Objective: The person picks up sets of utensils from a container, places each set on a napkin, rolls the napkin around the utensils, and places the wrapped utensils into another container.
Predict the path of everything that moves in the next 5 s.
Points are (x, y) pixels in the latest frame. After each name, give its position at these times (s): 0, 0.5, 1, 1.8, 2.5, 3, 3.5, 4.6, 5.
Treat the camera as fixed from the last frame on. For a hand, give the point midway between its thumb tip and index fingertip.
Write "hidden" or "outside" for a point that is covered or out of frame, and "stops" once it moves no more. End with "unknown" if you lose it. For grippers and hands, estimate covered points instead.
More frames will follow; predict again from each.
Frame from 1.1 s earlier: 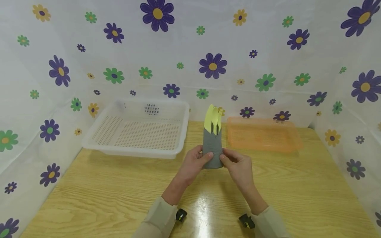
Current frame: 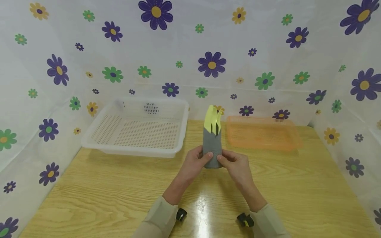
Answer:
gray napkin bundle with yellow utensils: (213, 137) (212, 138) (214, 137) (214, 136) (212, 136) (210, 134) (204, 132) (174, 113) (165, 112)
left hand: (205, 148) (205, 148) (206, 148) (207, 147) (205, 148) (202, 146) (196, 144) (168, 128) (157, 125)
right hand: (210, 151) (211, 151) (212, 152) (212, 151) (210, 151) (209, 150) (204, 149) (181, 142) (174, 142)

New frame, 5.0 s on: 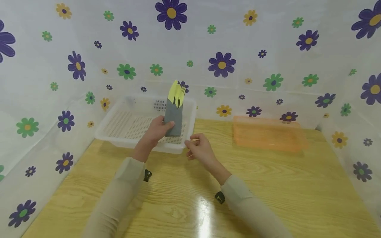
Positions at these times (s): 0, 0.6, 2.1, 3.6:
gray napkin bundle with yellow utensils: (174, 110) (176, 121) (180, 128) hidden
left hand: (167, 122) (167, 128) (170, 137) unknown

